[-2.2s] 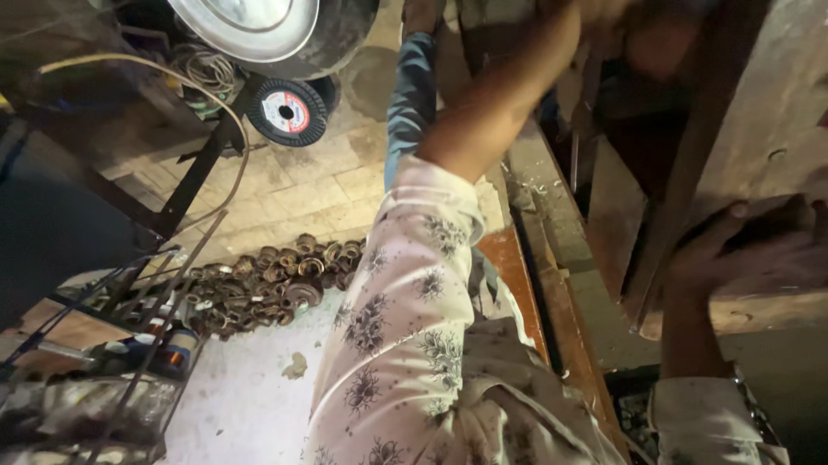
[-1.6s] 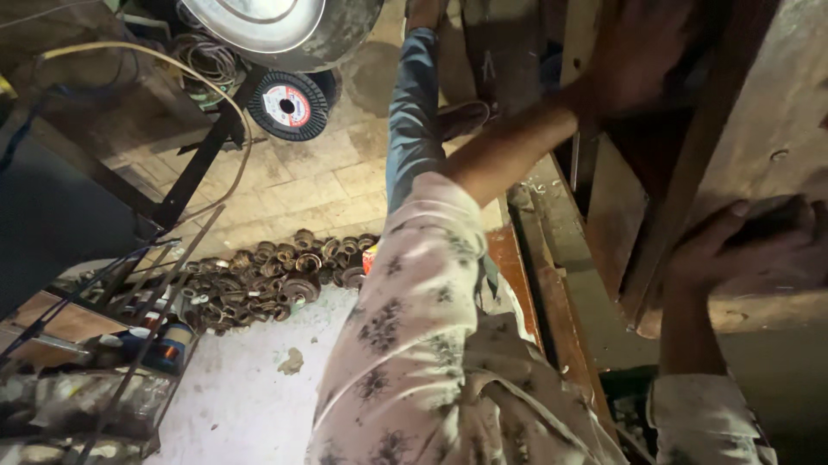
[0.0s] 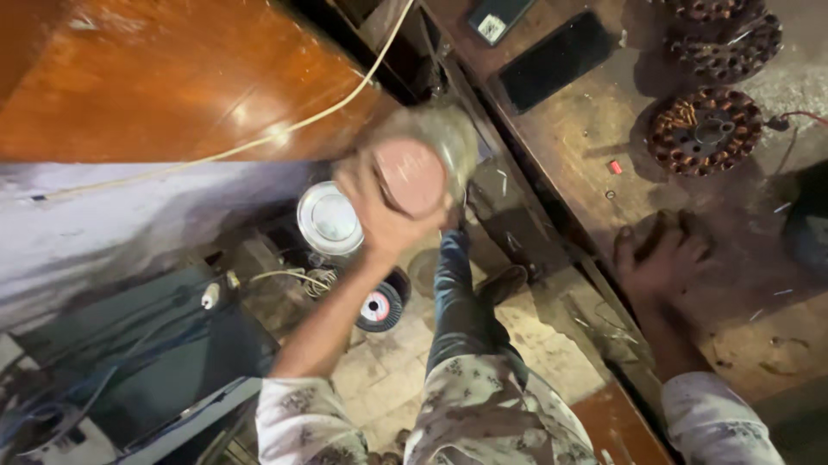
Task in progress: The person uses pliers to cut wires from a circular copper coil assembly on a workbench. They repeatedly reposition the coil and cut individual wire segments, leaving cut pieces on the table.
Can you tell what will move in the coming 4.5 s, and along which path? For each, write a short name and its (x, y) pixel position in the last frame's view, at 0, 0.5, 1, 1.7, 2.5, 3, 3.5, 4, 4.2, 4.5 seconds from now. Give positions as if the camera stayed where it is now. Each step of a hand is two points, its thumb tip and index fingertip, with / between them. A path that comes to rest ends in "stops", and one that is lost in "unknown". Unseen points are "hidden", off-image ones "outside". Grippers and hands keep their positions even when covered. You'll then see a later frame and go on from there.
left hand: (435, 215)/(374, 165) (522, 17)/outside (539, 85)/(527, 60) (625, 262)/(622, 257) (569, 254)/(571, 248) (563, 259)/(566, 254) (562, 257)/(563, 253) (548, 258)/(548, 255) (550, 251)/(554, 245) (570, 237)/(577, 232)
right hand: (624, 238)/(667, 221) (626, 229)/(670, 209) (661, 234)/(700, 219) (774, 291)/(826, 285) (628, 290)/(668, 272) (623, 297)/(645, 295) (634, 273)/(664, 265) (659, 275)/(688, 269) (663, 276)/(691, 269) (671, 280)/(703, 278)

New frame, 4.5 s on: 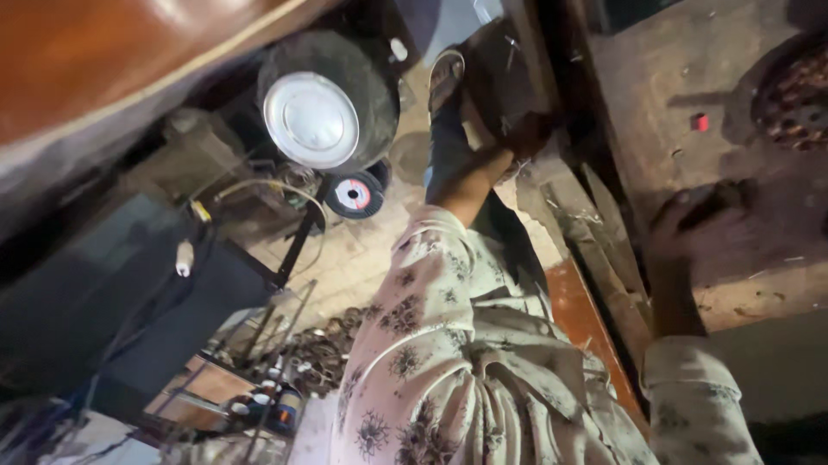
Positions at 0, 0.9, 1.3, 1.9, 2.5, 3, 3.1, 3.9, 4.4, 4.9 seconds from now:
cutting pliers with dark blue handles: hidden hidden (506, 76) (544, 220) (667, 232) (623, 204) (610, 204) (660, 222) (686, 212) (699, 209)
round copper coil stator: (798, 98) (798, 98) (798, 98) (798, 98) (798, 98) outside outside (792, 143) (766, 133) (774, 137)
left hand: (564, 122)/(574, 113) (606, 103)/(600, 94) (495, 120)/(490, 117) (473, 241)/(467, 248) (613, 241)/(604, 234) outside outside (690, 166)/outside (692, 165)/(820, 72) (703, 171)/outside
right hand: (686, 195)/(726, 191) (712, 185)/(755, 174) (652, 207)/(689, 197) (581, 239)/(626, 195) (596, 238)/(619, 203) (561, 232)/(605, 213) (554, 227)/(595, 215) (605, 252)/(655, 239) (637, 261)/(695, 233) (667, 266)/(697, 227)

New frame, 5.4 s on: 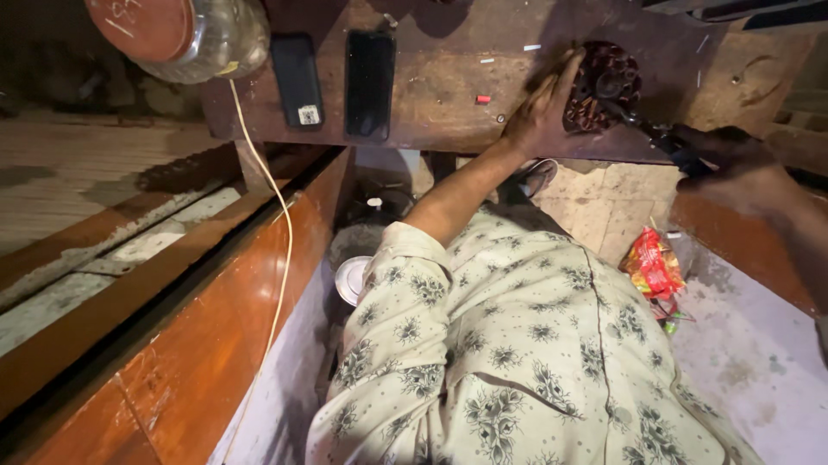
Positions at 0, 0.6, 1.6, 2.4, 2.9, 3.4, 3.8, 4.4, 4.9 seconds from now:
cutting pliers with dark blue handles: (657, 134) (640, 148) (653, 128) (671, 145) (637, 152) (618, 137) (605, 137) (607, 144) (602, 148)
left hand: (600, 135)/(572, 53) (580, 118)/(565, 56) (594, 132)/(573, 51) (651, 198)/(678, 147) (598, 163)/(588, 99) (578, 138)/(567, 55) (582, 129)/(566, 52) (578, 137)/(567, 55) (549, 87)/(565, 45)
right hand: (677, 190)/(672, 130) (667, 191)/(662, 132) (680, 155)/(677, 140) (651, 195)/(709, 120) (649, 200)/(685, 134) (644, 187)/(657, 133) (623, 185)/(632, 138) (620, 192)/(635, 141) (613, 188)/(625, 144)

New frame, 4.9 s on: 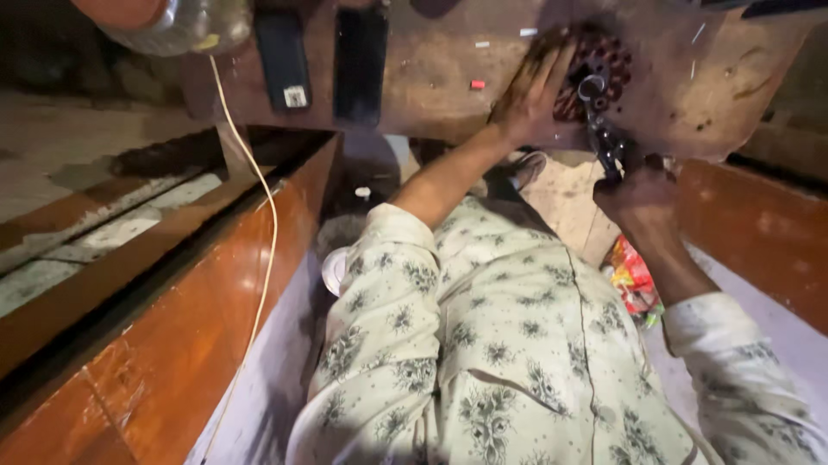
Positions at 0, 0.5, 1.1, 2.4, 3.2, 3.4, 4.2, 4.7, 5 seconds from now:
cutting pliers with dark blue handles: (602, 139) (610, 154) (610, 160) (623, 170) (628, 161) (634, 161) (763, 88) stops
round copper coil stator: (594, 78) (595, 70) (588, 71) (588, 81) (604, 83) (596, 80) (619, 83) (615, 76) (609, 83)
left hand: (550, 74)/(569, 30) (573, 124)/(562, 43) (570, 64)/(561, 50) (572, 67)/(567, 47) (585, 70)/(585, 48) (573, 73)/(570, 59) (590, 122)/(617, 52) (584, 114)/(618, 41) (589, 117)/(617, 47)
right hand: (612, 180)/(625, 136) (599, 202)/(620, 160) (567, 192)/(549, 188) (566, 176)/(560, 161) (566, 182)/(558, 173) (574, 176)/(567, 167) (609, 103)/(624, 56) (623, 90)/(624, 59) (615, 102)/(615, 84)

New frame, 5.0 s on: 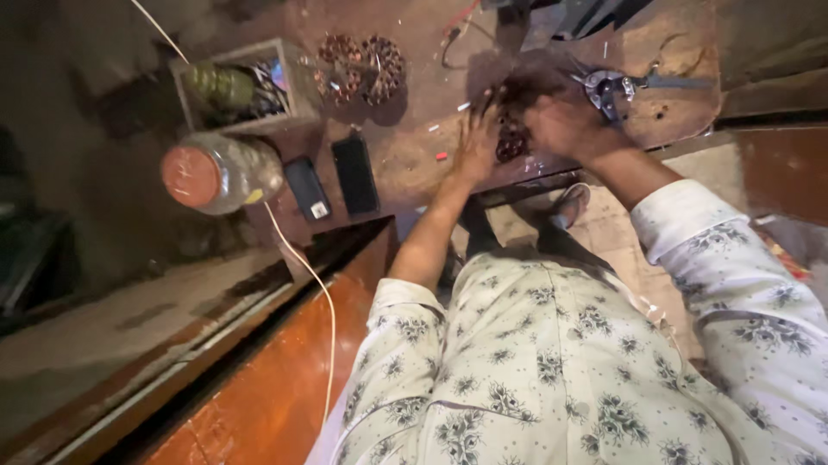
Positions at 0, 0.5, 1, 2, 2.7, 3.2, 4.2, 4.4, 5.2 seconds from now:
cutting pliers with dark blue handles: (613, 89) (613, 89) (613, 89) (623, 74) (616, 76) (620, 75) (618, 170) (582, 209) (570, 196)
round copper coil stator: (515, 127) (521, 118) (518, 115) (524, 110) (519, 110) (517, 109) (527, 113) (528, 115) (542, 112)
left hand: (518, 156)/(501, 101) (529, 148)/(519, 99) (530, 150)/(515, 97) (516, 136)/(517, 92) (532, 150)/(511, 94) (533, 148)/(512, 92) (529, 102)/(515, 76) (530, 103)/(527, 80) (543, 105)/(537, 81)
right hand: (532, 136)/(528, 123) (528, 130)/(523, 120) (536, 132)/(528, 109) (593, 87)/(594, 76) (536, 126)/(524, 109) (581, 80)/(590, 53) (628, 221)/(615, 185) (609, 255)/(585, 229) (587, 248)/(573, 221)

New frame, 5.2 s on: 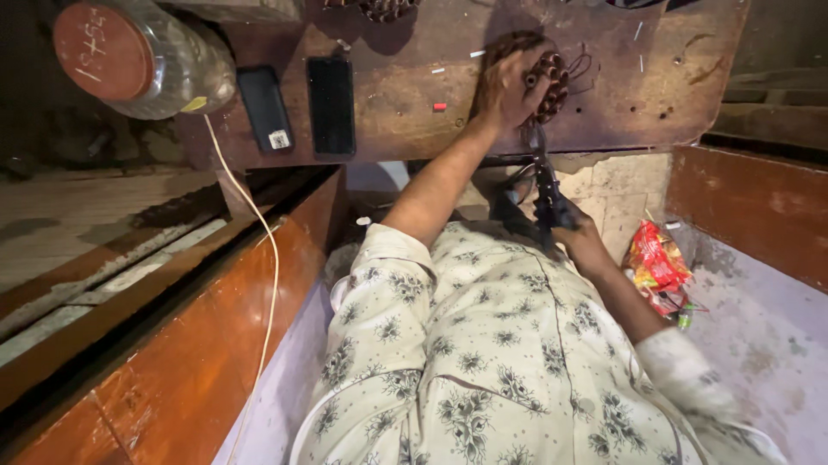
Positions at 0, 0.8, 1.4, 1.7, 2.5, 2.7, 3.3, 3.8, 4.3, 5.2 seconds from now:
left hand: (544, 79)/(544, 50) (548, 79)/(553, 38) (546, 78)/(552, 40) (544, 80)/(553, 44) (542, 89)/(562, 53) (540, 91)/(561, 56) (544, 79)/(554, 41) (545, 83)/(557, 42) (546, 85)/(563, 47) (542, 90)/(561, 51)
right hand: (553, 236)/(543, 206) (539, 225)/(531, 222) (555, 238)/(543, 224) (557, 239)/(543, 227) (554, 223)/(544, 217) (543, 223)/(545, 224) (559, 235)/(543, 222) (554, 219)/(542, 202) (535, 218)/(539, 218) (549, 223)/(543, 210)

